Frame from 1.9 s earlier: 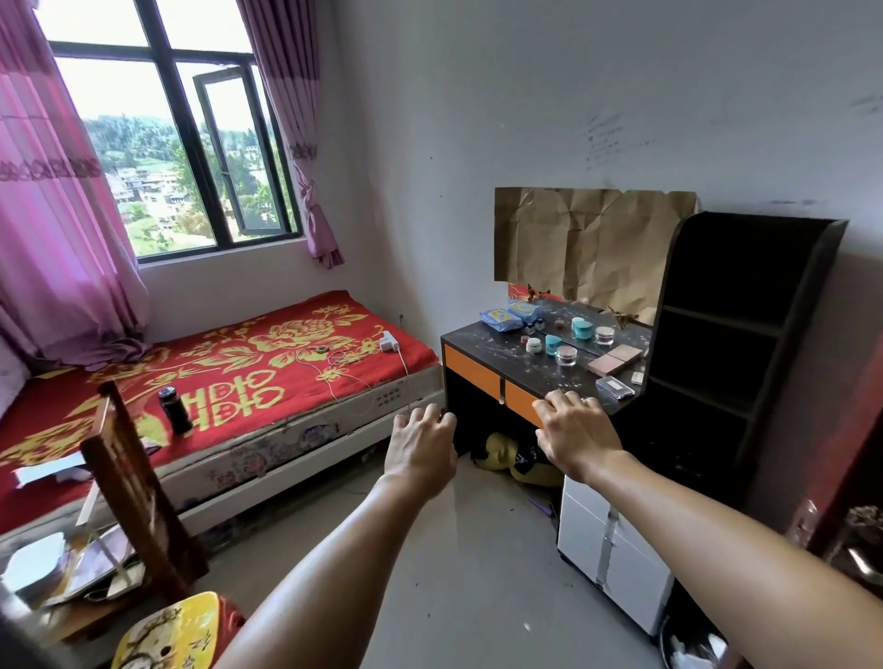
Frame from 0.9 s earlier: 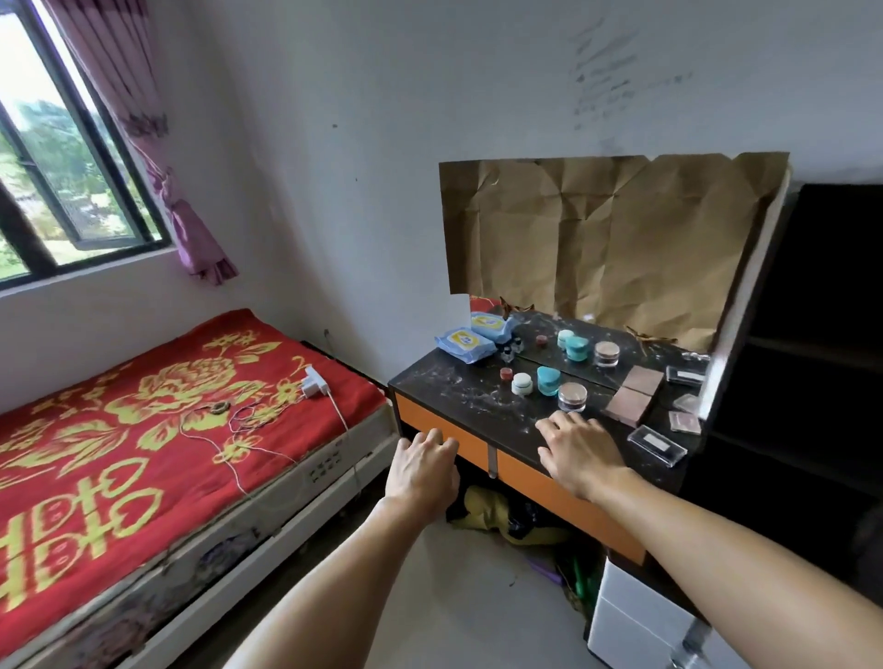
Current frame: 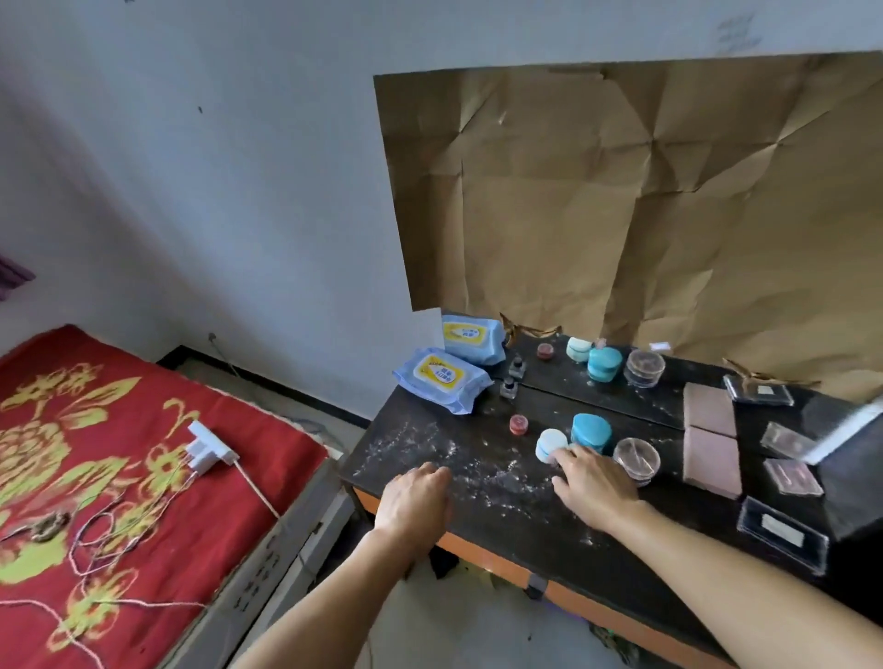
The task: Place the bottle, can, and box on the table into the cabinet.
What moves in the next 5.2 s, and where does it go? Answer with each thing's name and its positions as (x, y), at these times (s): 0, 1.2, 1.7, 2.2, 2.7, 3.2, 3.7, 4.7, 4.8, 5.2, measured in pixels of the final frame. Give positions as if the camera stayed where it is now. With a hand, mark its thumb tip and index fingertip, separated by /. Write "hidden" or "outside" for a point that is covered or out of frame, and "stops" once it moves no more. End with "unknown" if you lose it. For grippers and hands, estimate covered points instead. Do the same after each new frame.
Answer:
small red jar: (519, 425) (541, 419) (567, 455) (719, 599) outside outside outside outside stops
small dark square glass bottle: (509, 389) hidden hidden hidden hidden outside outside outside stops
left hand: (445, 490)/(441, 489) (499, 385)/(513, 383) (504, 394)/(523, 394) (631, 472)/(639, 462) outside outside outside outside outside (817, 551)/(807, 540)
right hand: (553, 473)/(552, 455) (537, 424)/(540, 412) (548, 454)/(568, 442) (701, 596)/(716, 595) outside outside outside outside outside outside

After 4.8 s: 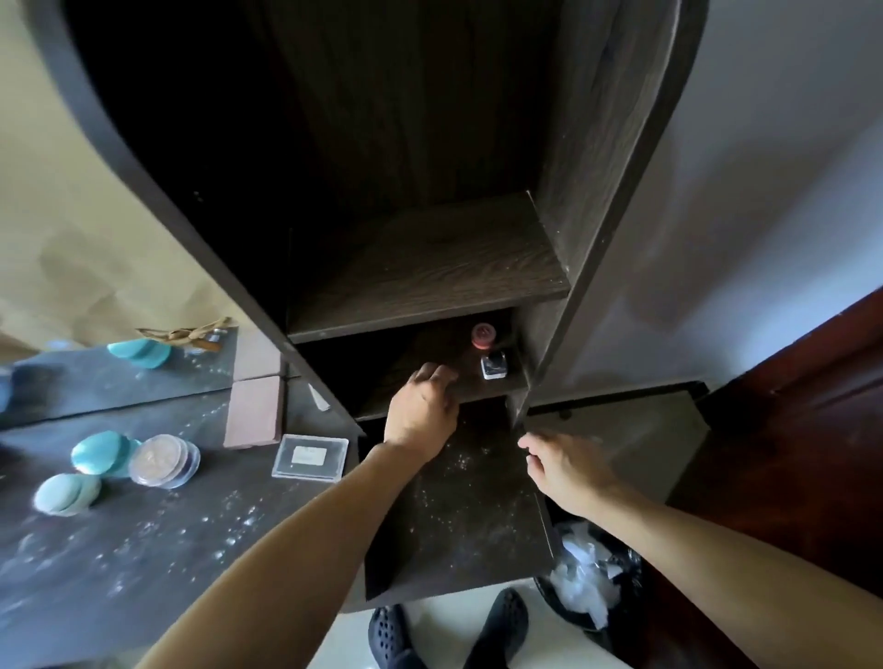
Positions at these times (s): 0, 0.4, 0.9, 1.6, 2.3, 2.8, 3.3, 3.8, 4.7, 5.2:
small white-lidded jar: (66, 494) (66, 494) (66, 494) (72, 493) (12, 480) (235, 488) (422, 398) (451, 338) (441, 326) (441, 326)
teal jar: (105, 454) (105, 454) (105, 454) (99, 456) (118, 453) (337, 512) (503, 498) (539, 468) (446, 361) (447, 363)
left hand: (452, 400)/(454, 378) (243, 508)/(247, 493) (19, 570)/(30, 556) (65, 507)/(55, 481) (3, 505)/outside (237, 516)/(222, 471) (423, 420)/(413, 382) (459, 348)/(437, 332) (389, 459)/(380, 421) (292, 505)/(292, 486)
right hand: (534, 464)/(528, 454) (357, 471)/(347, 459) (136, 503)/(133, 491) (87, 487)/(77, 429) (101, 484)/(89, 430) (319, 552)/(321, 472) (488, 533)/(496, 456) (529, 495)/(535, 427) (451, 386)/(440, 343) (376, 469)/(372, 451)

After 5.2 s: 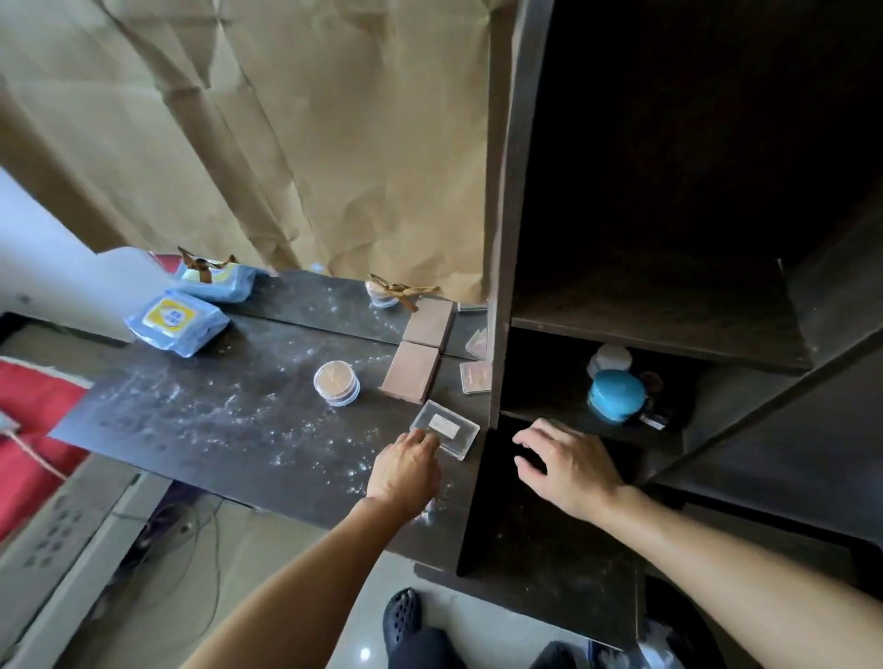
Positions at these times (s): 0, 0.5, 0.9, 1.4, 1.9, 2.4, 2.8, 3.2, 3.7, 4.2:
clear round powder jar: (337, 382) (337, 382) (344, 384) (332, 385) (375, 431) (545, 440) (555, 388) (568, 370) (560, 372) (560, 372)
pink rectangular box: (411, 371) (411, 371) (408, 367) (396, 360) (448, 456) (641, 548) (675, 528) (665, 513) (681, 416) (728, 270)
left hand: (433, 458)/(434, 443) (320, 403)/(320, 371) (337, 397)/(346, 357) (325, 396)/(335, 361) (375, 457)/(377, 408) (549, 470)/(552, 412) (568, 406)/(561, 364) (579, 391)/(573, 347) (536, 363)/(519, 363) (505, 337)/(482, 351)
right hand: (518, 460)/(519, 443) (395, 413)/(399, 398) (372, 379)/(414, 349) (367, 373)/(408, 343) (427, 489)/(459, 433) (622, 593)/(663, 529) (658, 567)/(696, 520) (647, 548)/(684, 501) (668, 473)/(712, 389) (691, 283)/(737, 250)

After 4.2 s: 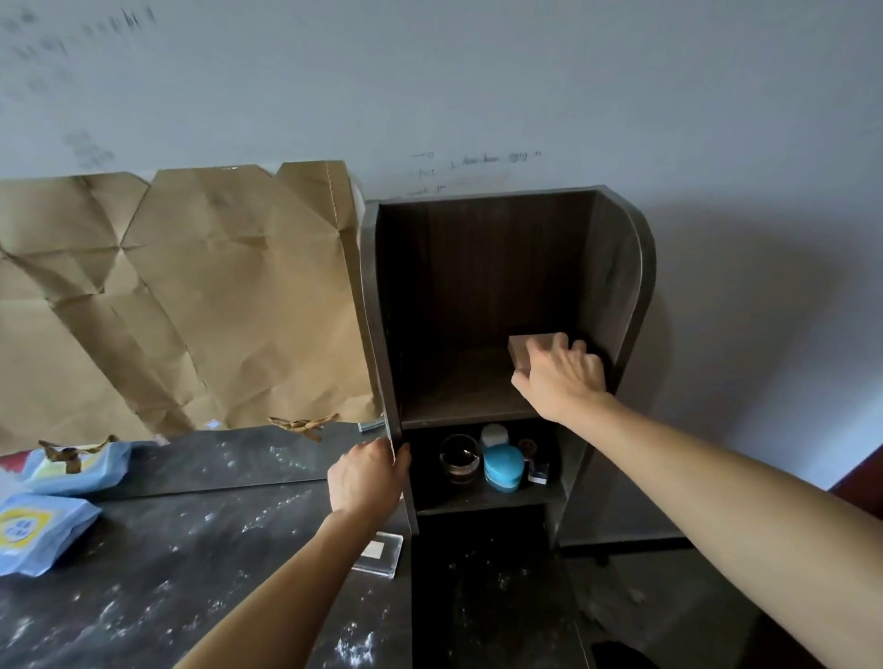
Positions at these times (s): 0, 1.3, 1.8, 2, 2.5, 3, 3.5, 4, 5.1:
pink rectangular box: (535, 355) (543, 373) stops
clear flat case with white label: (375, 552) (359, 546) (380, 562) (371, 567) (410, 592) (414, 535) (453, 379) (424, 377) (420, 364)
small square pink compact: (385, 487) (385, 487) (385, 487) (385, 487) (386, 499) (349, 521) (368, 536) (363, 508) (499, 369)
left hand: (403, 440)/(389, 457) (274, 575)/(275, 578) (329, 493)/(332, 488) (369, 484)/(373, 469) (379, 512)/(382, 485) (342, 507)/(348, 512) (349, 536)/(367, 528) (346, 519)/(356, 502) (481, 363)/(479, 348)
right hand: (516, 368)/(537, 340) (359, 569)/(366, 535) (363, 587)/(389, 545) (359, 576)/(377, 551) (401, 619)/(416, 588) (405, 530)/(432, 537) (456, 366)/(464, 348) (432, 369)/(453, 370) (546, 457)/(541, 463)

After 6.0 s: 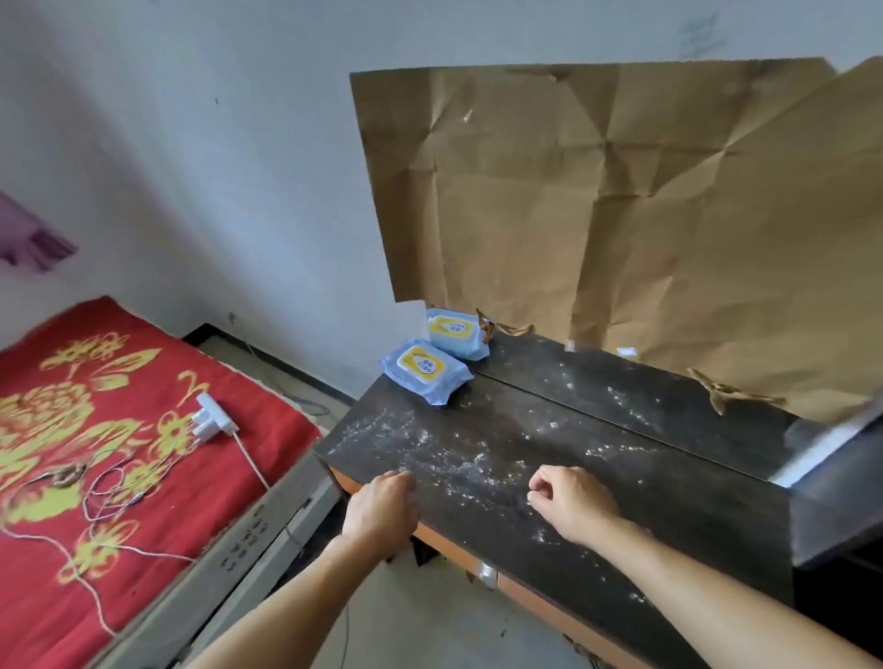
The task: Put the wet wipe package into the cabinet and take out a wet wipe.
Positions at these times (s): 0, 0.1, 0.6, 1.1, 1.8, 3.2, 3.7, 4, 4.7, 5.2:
blue wet wipe package: (426, 370) (426, 370) (426, 370) (419, 371) (417, 380) outside outside outside outside outside
left hand: (410, 497)/(412, 489) (379, 484)/(382, 478) (345, 409)/(347, 409) (346, 372)/(348, 373) (380, 388)/(422, 351) outside outside outside outside outside
right hand: (532, 491)/(532, 490) (494, 473)/(495, 470) (439, 375)/(457, 387) (443, 366)/(447, 374) (448, 375)/(453, 375) outside outside outside outside outside

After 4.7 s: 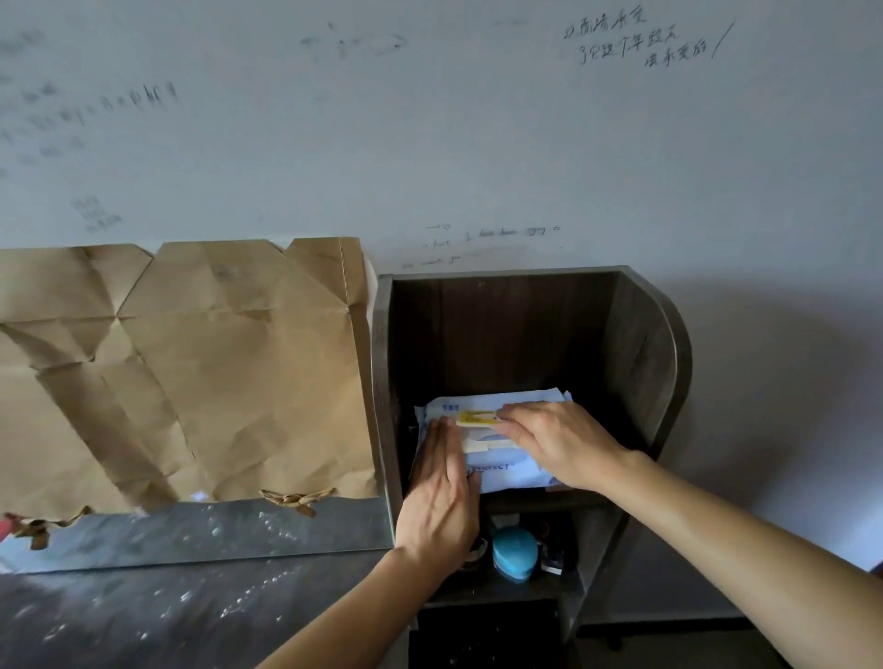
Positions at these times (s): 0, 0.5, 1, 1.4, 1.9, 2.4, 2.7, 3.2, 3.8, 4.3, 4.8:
blue wet wipe package: (493, 440) (508, 442) (512, 441) (513, 446) (511, 446) (508, 439) (507, 444) (500, 436) (495, 442) stops
white wet wipe: hidden hidden hidden (497, 421) (499, 411) (570, 398) (561, 453) (547, 493) (508, 514) (364, 612) outside
left hand: (470, 469)/(445, 422) (485, 462)/(467, 435) (495, 404)/(482, 413) (458, 416)/(460, 416) (452, 409)/(454, 411) (508, 445)/(513, 429) (464, 409)/(465, 403) (459, 478)/(482, 452) (508, 545)/(496, 492) (306, 580)/(312, 603) outside
right hand: (499, 424)/(496, 415) (531, 369)/(548, 368) (564, 412)/(544, 405) (503, 414)/(500, 408) (516, 387)/(509, 392) (584, 377)/(572, 371) (574, 412)/(554, 406) (560, 430)/(526, 420) (532, 456)/(517, 451) (405, 575)/(405, 593) outside

